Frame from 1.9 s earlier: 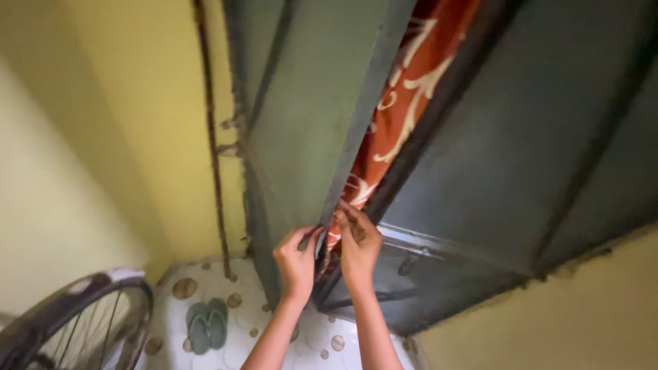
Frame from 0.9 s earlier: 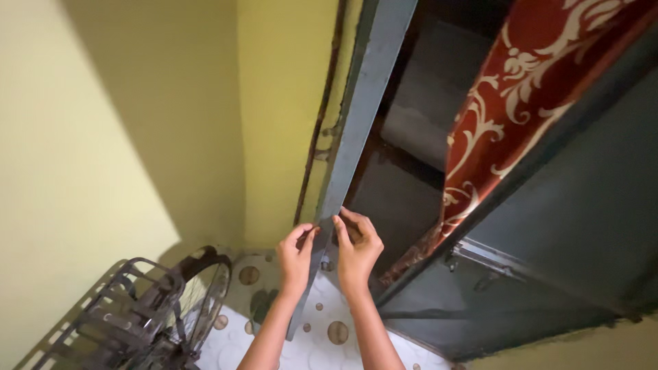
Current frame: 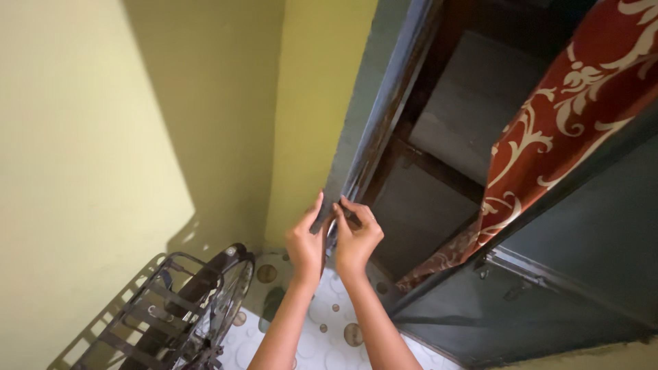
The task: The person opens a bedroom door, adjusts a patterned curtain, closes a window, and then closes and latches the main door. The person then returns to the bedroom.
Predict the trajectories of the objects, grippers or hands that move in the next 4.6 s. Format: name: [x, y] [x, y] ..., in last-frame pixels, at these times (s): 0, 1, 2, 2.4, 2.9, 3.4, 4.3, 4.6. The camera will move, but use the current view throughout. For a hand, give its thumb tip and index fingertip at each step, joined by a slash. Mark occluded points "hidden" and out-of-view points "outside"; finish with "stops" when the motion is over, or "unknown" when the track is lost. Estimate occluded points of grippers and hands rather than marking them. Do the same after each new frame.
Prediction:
grey-green metal door leaf with blue edge: [360, 149] [330, 127] [373, 147] [408, 153] [434, 158] [442, 173] [460, 162] [460, 162]
left hand: [331, 214]/[319, 193] [286, 194]/[277, 173] [343, 220]/[331, 199] [383, 232]/[371, 214] [421, 236]/[413, 224] [429, 247]/[425, 231] [484, 250]/[497, 231] [511, 246]/[521, 223]
right hand: [337, 206]/[343, 200] [293, 185]/[299, 179] [353, 212]/[355, 202] [393, 222]/[393, 214] [427, 229]/[425, 222] [443, 235]/[441, 225] [476, 238]/[478, 228] [518, 243]/[520, 233]

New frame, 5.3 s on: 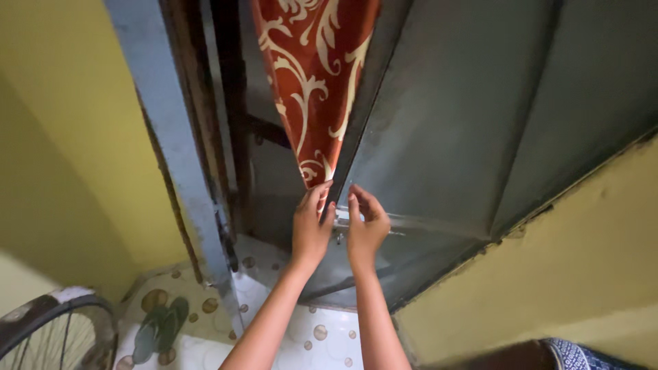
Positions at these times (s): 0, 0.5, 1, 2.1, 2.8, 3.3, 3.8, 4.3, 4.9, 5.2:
dark grey metal door leaf with bolt: [447, 159] [447, 159] [447, 159] [468, 194] [546, 253] [568, 295] [561, 296] [579, 294] [576, 323] [571, 320]
left hand: [332, 204]/[330, 182] [354, 161]/[345, 136] [352, 147]/[347, 122] [372, 210]/[375, 205] [490, 361]/[489, 343] outside outside outside outside outside/[610, 363]
right hand: [353, 195]/[355, 187] [369, 171]/[372, 161] [360, 145]/[366, 142] [393, 223]/[404, 223] [509, 356]/[521, 346] outside outside outside outside outside

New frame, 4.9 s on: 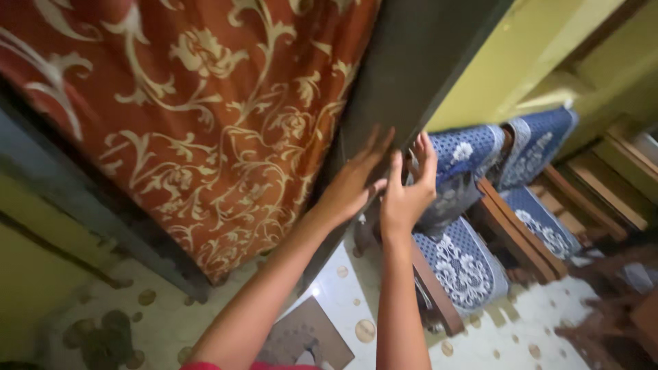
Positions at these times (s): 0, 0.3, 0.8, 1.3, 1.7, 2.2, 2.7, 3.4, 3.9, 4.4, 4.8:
grey-green metal door leaf with blue edge: [87, 195] [87, 195] [87, 195] [87, 195] [87, 195] [87, 195] [87, 195] [87, 195] [87, 195] outside outside
dark grey metal door leaf with bolt: [391, 108] [381, 101] [368, 78] [363, 85] [359, 93] [391, 72] [382, 64] [350, 54] outside stops
left hand: [387, 183]/[391, 124] [390, 161]/[397, 114] [401, 159]/[407, 110] [411, 166]/[414, 121] [412, 167]/[416, 128] [420, 178]/[428, 145] [418, 173]/[422, 132] [387, 143]/[405, 96] [154, 133]/[111, 77] [35, 123]/outside outside
right hand: [397, 151]/[423, 130] [401, 130]/[433, 112] [404, 137]/[433, 123] [409, 142]/[429, 133] [408, 140]/[421, 136] [436, 113]/[442, 122] [434, 105]/[439, 113] [404, 131]/[441, 109] [203, 142]/[211, 108] [55, 137]/[56, 120] outside

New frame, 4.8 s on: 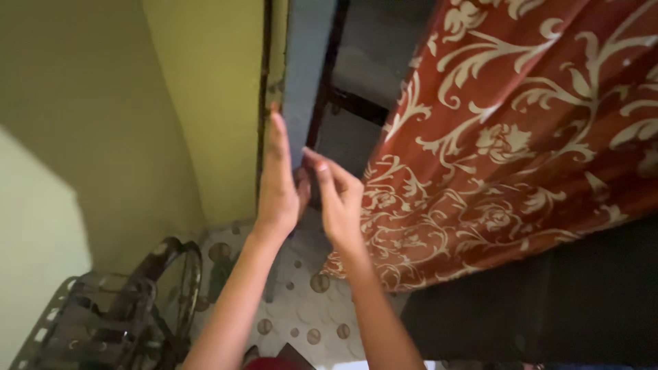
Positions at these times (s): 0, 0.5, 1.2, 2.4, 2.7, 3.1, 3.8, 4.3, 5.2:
grey-green metal door leaf with blue edge: [300, 113] [233, 92] [219, 85] [267, 77] [276, 89] [279, 104] [329, 98] [342, 86] [354, 101]
left hand: [298, 169]/[274, 125] [217, 154]/[172, 114] [187, 141]/[146, 99] [266, 157]/[237, 114] [276, 157]/[249, 113] [283, 160]/[257, 117] [331, 163]/[322, 153] [349, 164]/[341, 158] [356, 186]/[349, 161]
right hand: [321, 165]/[309, 153] [226, 166]/[220, 149] [199, 156]/[196, 142] [274, 167]/[273, 146] [282, 164]/[282, 147] [292, 158]/[290, 139] [335, 165]/[341, 149] [351, 172]/[357, 155] [374, 190]/[375, 174]

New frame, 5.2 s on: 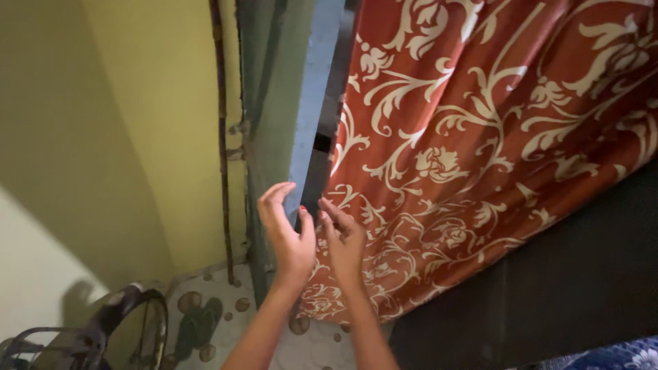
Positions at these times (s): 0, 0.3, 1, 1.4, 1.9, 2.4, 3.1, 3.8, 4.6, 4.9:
red floral curtain: [452, 154] [452, 154] [452, 154] [452, 154] [518, 51] [552, 23] outside outside outside outside
left hand: [301, 209]/[289, 186] [350, 215]/[353, 193] [420, 145]/[432, 116] outside outside outside outside outside outside outside
right hand: [324, 214]/[323, 198] [359, 219]/[358, 203] [435, 190]/[440, 180] [562, 3]/outside outside outside outside outside outside outside

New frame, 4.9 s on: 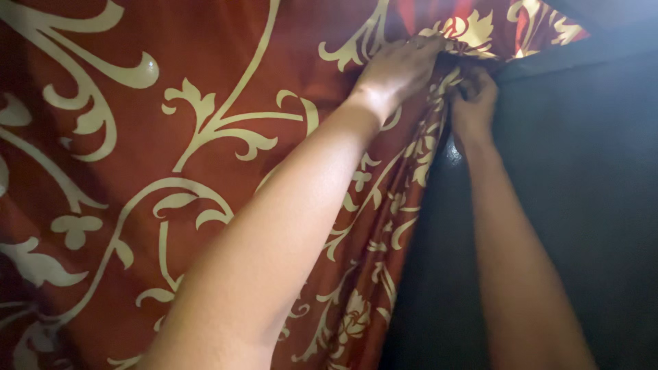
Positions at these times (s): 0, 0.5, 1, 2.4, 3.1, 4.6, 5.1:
dark grey metal door leaf with bolt: [571, 211] [571, 211] [571, 211] [559, 327] [559, 310] hidden hidden
red floral curtain: [226, 175] [232, 243] [228, 244] [277, 238] [277, 238] hidden hidden
left hand: [421, 61]/[438, 40] [387, 206]/[386, 155] [446, 191]/[453, 159] [614, 159]/outside outside unknown
right hand: [451, 90]/[472, 70] [446, 161]/[455, 143] [534, 169]/[533, 139] outside outside unknown

